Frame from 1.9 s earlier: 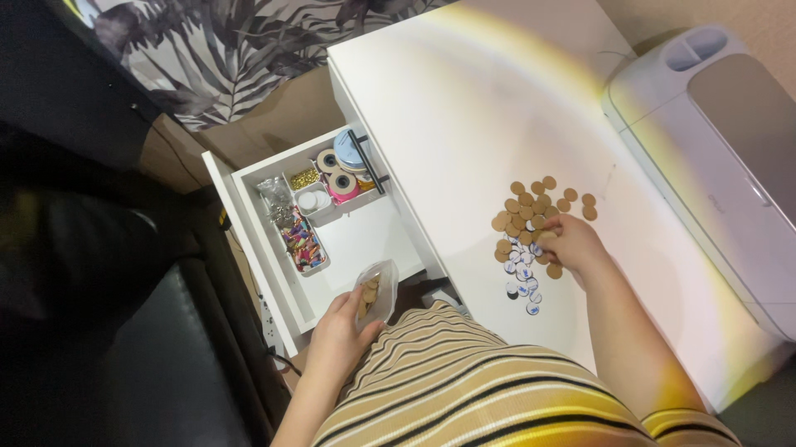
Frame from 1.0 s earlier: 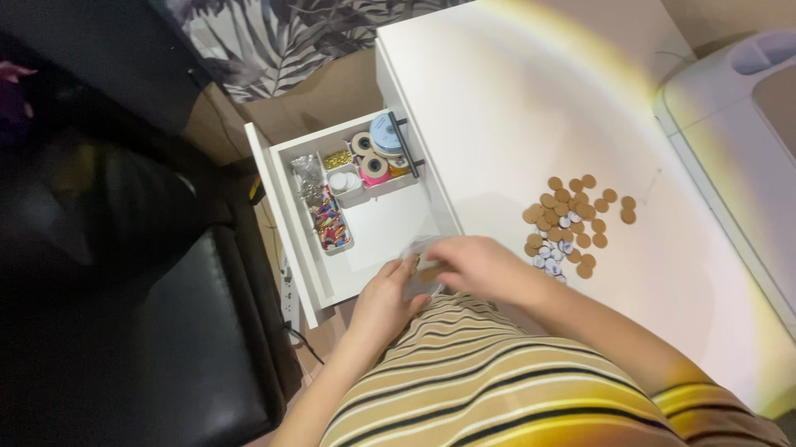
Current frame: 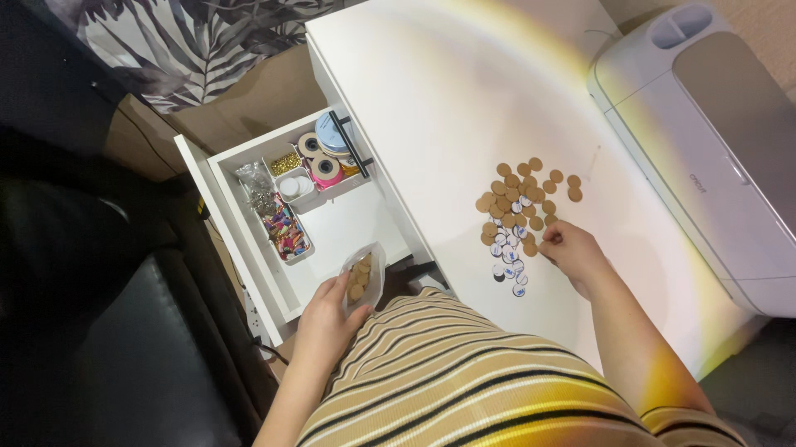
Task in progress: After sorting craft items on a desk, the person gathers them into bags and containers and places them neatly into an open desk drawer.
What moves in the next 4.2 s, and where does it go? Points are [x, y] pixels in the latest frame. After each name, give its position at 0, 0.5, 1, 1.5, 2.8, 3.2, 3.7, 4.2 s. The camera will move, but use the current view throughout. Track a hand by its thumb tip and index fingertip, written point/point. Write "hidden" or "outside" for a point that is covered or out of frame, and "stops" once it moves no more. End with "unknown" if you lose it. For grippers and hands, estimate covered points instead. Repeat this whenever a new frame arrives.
right hand: [542, 249]/[543, 242] [530, 252]/[536, 233] [530, 244]/[535, 240] [513, 236]/[509, 224] [488, 227]/[490, 229] [391, 279]/[382, 264] [489, 218]/[495, 202] [511, 209]/[507, 200]

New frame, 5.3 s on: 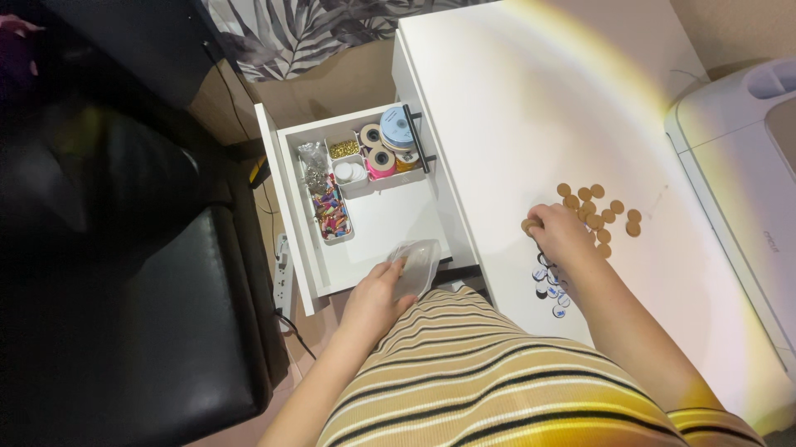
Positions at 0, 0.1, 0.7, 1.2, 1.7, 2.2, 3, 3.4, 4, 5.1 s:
right hand: [533, 232]/[529, 220] [532, 232]/[532, 221] [523, 235]/[520, 228] [468, 240]/[465, 226] [530, 238]/[528, 220] [528, 236]/[523, 223] [519, 239]/[519, 225] [529, 256]/[533, 245] [518, 246]/[526, 222] [581, 238]/[582, 230]

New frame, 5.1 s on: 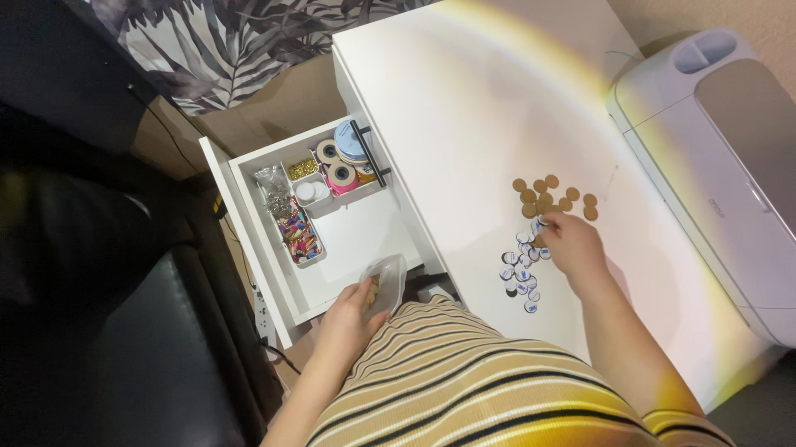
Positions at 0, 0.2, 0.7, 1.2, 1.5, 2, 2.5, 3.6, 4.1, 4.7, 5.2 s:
right hand: [541, 232]/[541, 222] [534, 249]/[543, 239] [524, 260]/[531, 246] [529, 247]/[535, 243] [563, 243]/[571, 231] [540, 241]/[550, 231] [544, 246]/[552, 232] [549, 237]/[561, 232] [386, 306]/[385, 282] [551, 211]/[568, 194] [527, 242]/[533, 232]

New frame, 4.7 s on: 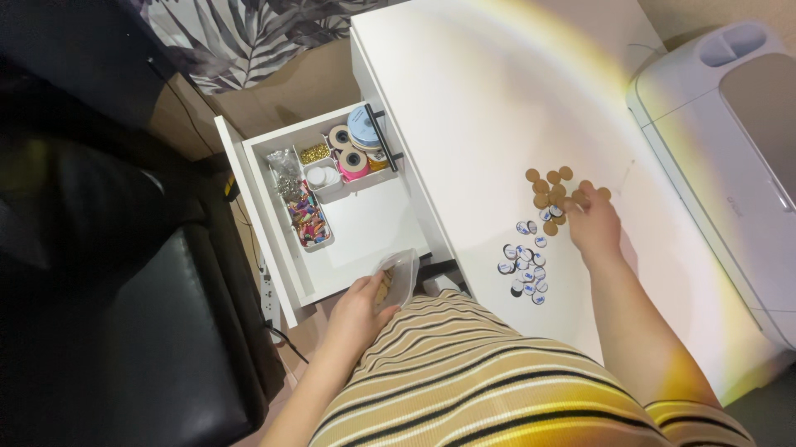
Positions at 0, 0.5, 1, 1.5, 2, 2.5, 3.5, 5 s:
right hand: [566, 204]/[584, 188] [540, 234]/[546, 224] [537, 215]/[548, 197] [540, 226]/[550, 212] [536, 235]/[544, 219] [442, 269]/[440, 248] [549, 257]/[560, 245] [472, 223]/[473, 206]

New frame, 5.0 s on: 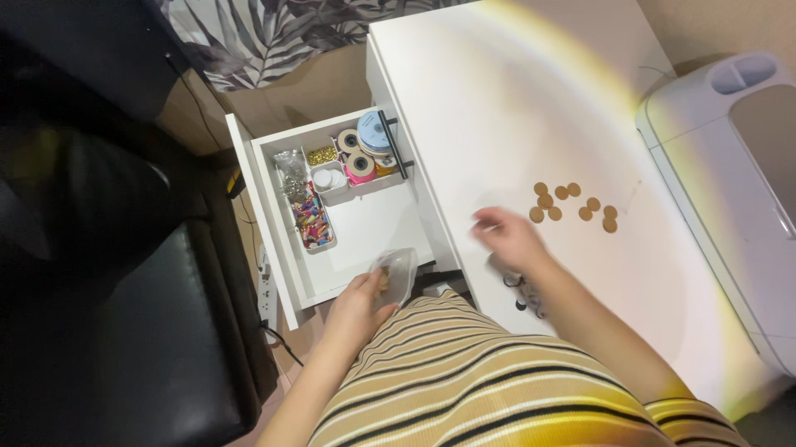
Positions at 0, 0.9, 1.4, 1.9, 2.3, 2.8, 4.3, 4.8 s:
brown round pad: [593, 204] [593, 204] [593, 204] [593, 204] [593, 204] [593, 204] [568, 218] hidden
left hand: [396, 311]/[381, 271] [391, 318]/[374, 281] [394, 312]/[380, 272] [395, 313]/[381, 271] [393, 317]/[377, 277] [393, 315]/[378, 275] [389, 321]/[373, 285] [392, 316]/[376, 279]
right hand: [475, 233]/[476, 216] [596, 225]/[614, 215] [559, 221]/[566, 221] [428, 262]/[425, 244] [575, 212]/[585, 206] [564, 230]/[582, 217] [564, 217]/[577, 214] [535, 226]/[547, 222]

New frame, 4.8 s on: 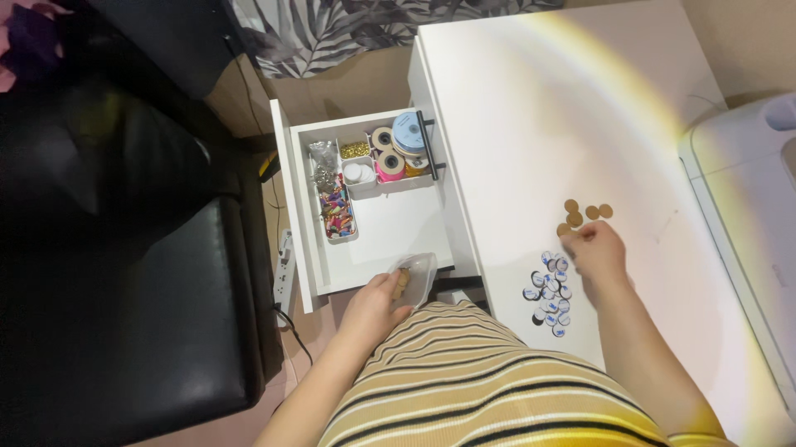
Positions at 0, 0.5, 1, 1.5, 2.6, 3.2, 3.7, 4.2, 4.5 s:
brown round pad: [592, 212] [592, 212] [592, 212] [591, 218] [429, 272] hidden hidden hidden hidden
right hand: [564, 242]/[577, 239] [475, 241]/[478, 227] [599, 223]/[610, 216] [583, 223]/[596, 215] [441, 273]/[441, 253] [554, 239]/[568, 241] [560, 231]/[573, 226] [556, 226]/[567, 220] [561, 219]/[590, 201]

